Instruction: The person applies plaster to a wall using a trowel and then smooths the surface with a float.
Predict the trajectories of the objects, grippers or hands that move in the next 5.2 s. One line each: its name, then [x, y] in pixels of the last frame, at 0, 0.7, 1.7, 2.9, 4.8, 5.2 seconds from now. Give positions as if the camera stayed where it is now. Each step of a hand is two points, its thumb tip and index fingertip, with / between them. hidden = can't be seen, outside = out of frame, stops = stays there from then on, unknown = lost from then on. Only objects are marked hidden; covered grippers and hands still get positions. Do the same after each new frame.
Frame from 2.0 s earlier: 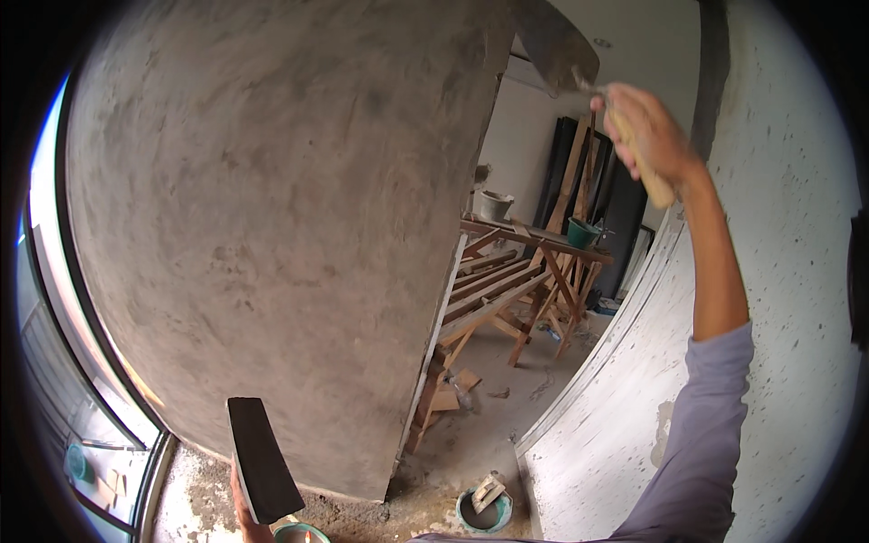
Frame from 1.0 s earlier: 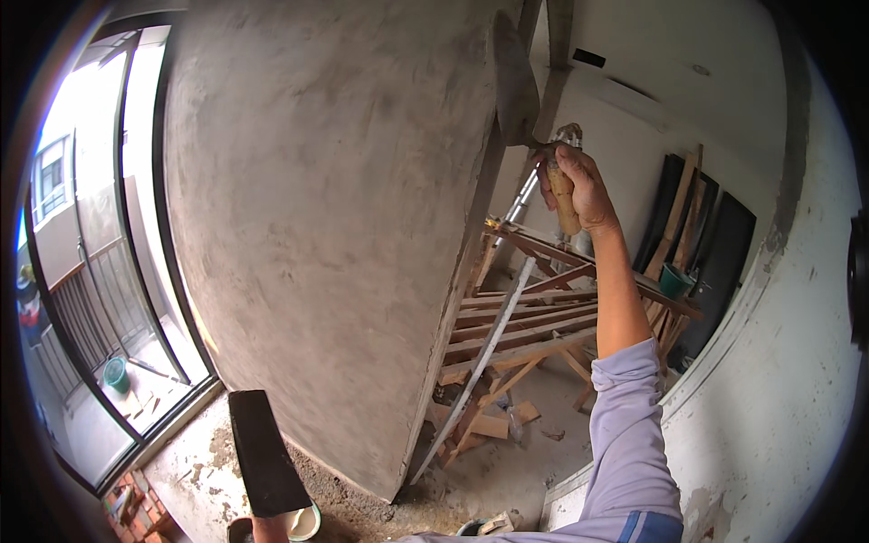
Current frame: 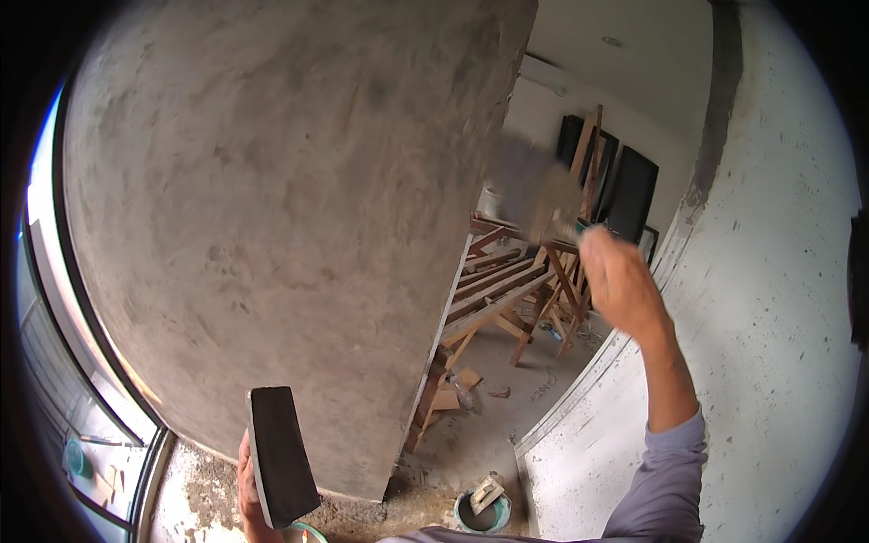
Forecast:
pointed trowel with wooden handle: [546, 204] [485, 341] [488, 409] [450, 417] [505, 256] [501, 270]
black rectangular plastering float: [281, 456] [278, 458] [310, 416] [402, 439] [320, 450] [313, 445]
left hand: [269, 460]/[261, 427] [265, 464]/[268, 431] [302, 435]/[302, 405] [389, 453]/[377, 401] [313, 453]/[299, 423] [314, 449]/[290, 412]
right hand: [589, 243]/[595, 248] [537, 372]/[537, 377] [503, 431]/[508, 411] [493, 420]/[499, 397] [523, 316]/[518, 302] [526, 326]/[530, 308]

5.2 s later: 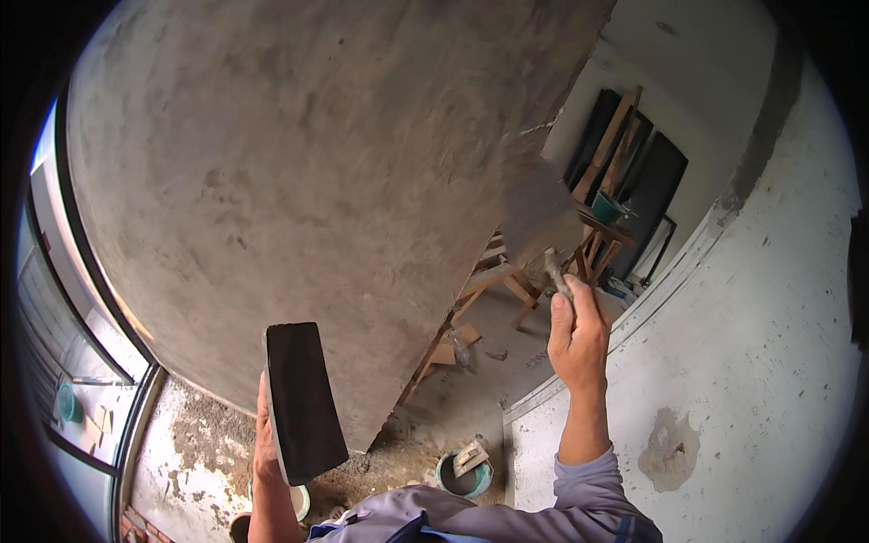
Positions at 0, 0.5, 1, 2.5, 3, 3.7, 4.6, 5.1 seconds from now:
pointed trowel with wooden handle: [540, 231] [532, 243] [506, 266] [549, 385] [505, 360] [581, 215] [660, 130] [655, 112]
black rectangular plastering float: [304, 402] [283, 405] [265, 400] [318, 377] [315, 382] [394, 435] [332, 433] [309, 419]
left hand: [304, 406]/[281, 363] [280, 410]/[260, 371] [232, 401]/[239, 363] [309, 398]/[332, 372] [316, 408]/[326, 370] [375, 444]/[369, 388] [304, 427]/[303, 398] [275, 418]/[279, 383]
right hand: [560, 299]/[565, 279] [563, 306]/[569, 287] [555, 314]/[560, 297] [534, 389]/[550, 369] [529, 385]/[531, 372] [577, 309]/[576, 284] [654, 208]/[642, 205] [665, 190]/[656, 194]

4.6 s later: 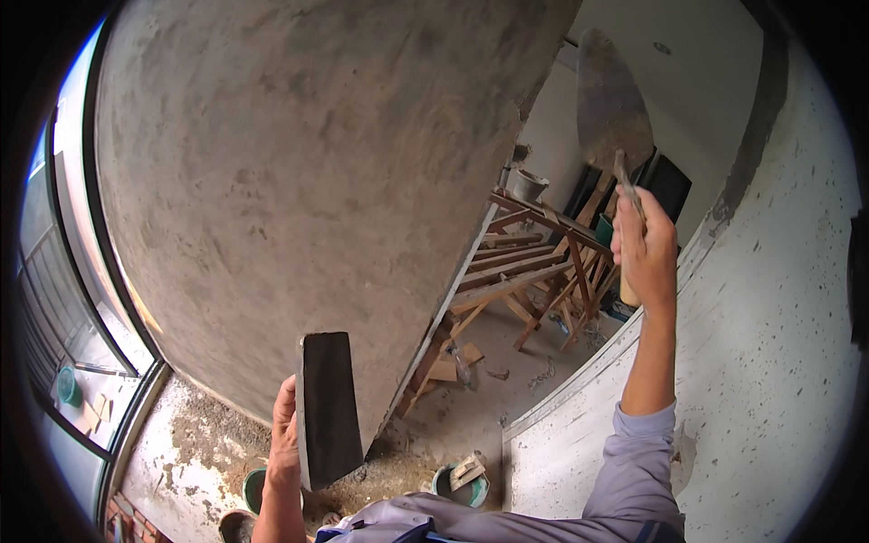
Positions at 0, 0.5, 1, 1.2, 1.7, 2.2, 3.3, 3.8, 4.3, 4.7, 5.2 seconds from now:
pointed trowel with wooden handle: [616, 136] [611, 121] [524, 254] [599, 216] [504, 288] [562, 161] [497, 482] [463, 505] stops
black rectangular plastering float: [329, 409] [309, 396] [278, 391] [273, 382] [270, 399] [267, 394] [265, 478] outside [400, 518] [429, 506] [474, 492]
left hand: [304, 400]/[305, 375] [277, 390]/[284, 363] [254, 388]/[256, 358] [248, 380]/[252, 348] [244, 395]/[250, 367] [241, 389]/[244, 360] [266, 502]/[261, 481] outside [394, 527]/[398, 524] [429, 515]/[434, 519] outside
right hand: [614, 203]/[607, 204] [620, 185]/[617, 192] [565, 301]/[561, 302] [623, 223]/[582, 238] [527, 279]/[490, 303] [575, 218]/[585, 230] [494, 500]/[502, 495] [460, 511]/[462, 513] [451, 510]/[454, 509] [445, 503]/[437, 502] [460, 495]/[460, 499]

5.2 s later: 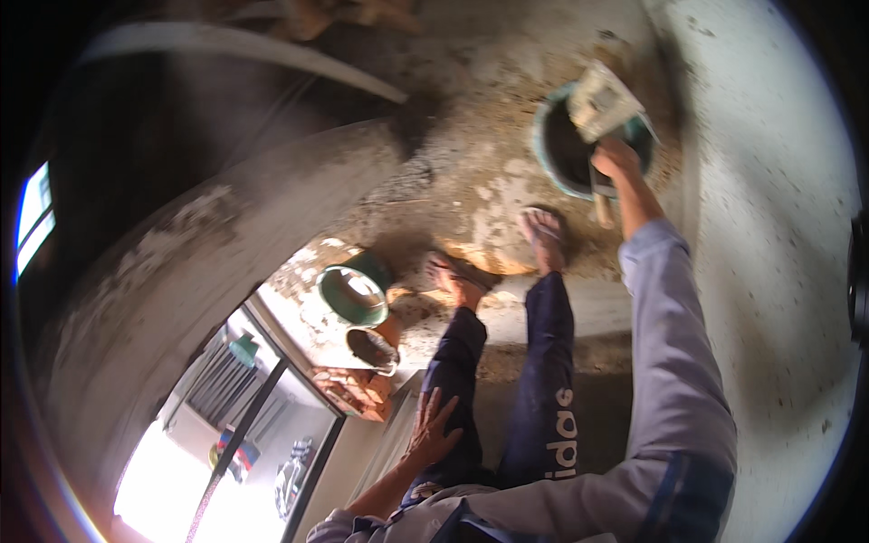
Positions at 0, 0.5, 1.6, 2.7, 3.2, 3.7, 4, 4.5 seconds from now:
black rectangular plastering float: [625, 138] [687, 247] hidden hidden hidden hidden hidden hidden
left hand: [459, 435]/[456, 400] [228, 429]/[209, 436] unknown
right hand: [600, 152]/[602, 155] [707, 272]/[738, 190] unknown

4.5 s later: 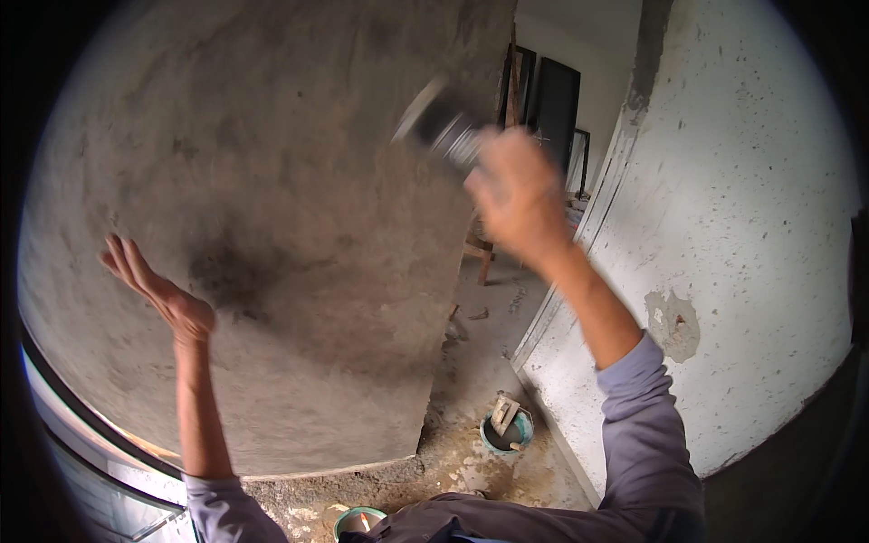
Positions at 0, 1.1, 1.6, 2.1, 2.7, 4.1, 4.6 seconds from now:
black rectangular plastering float: [464, 143] [545, 39] [563, 0] [563, 7] [542, 93] [409, 288] [425, 256]
left hand: [189, 304]/[130, 234] [189, 227]/[150, 149] [192, 227]/[156, 151] [189, 227]/[159, 150] [185, 228]/[154, 150] [182, 236]/[155, 147] [168, 245]/[150, 144]
right hand: [474, 188]/[473, 160] [545, 48]/[558, 23] outside [553, 12]/outside [545, 111]/[558, 75] [440, 308]/[422, 291] [445, 293]/[432, 267]

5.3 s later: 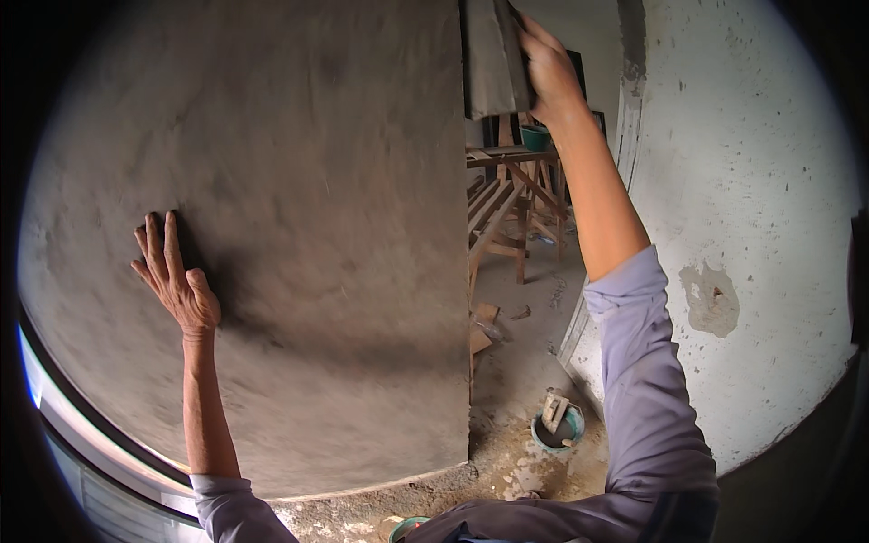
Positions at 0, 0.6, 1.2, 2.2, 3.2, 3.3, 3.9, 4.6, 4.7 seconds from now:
black rectangular plastering float: [496, 57] [524, 176] [400, 223] [574, 426] outside outside outside [471, 431] [485, 406]
right hand: [511, 27]/[493, 15] [524, 194]/[543, 156] [430, 222]/[427, 206] [569, 415]/[565, 421] outside outside outside [480, 407]/[445, 420] [495, 381]/[458, 393]

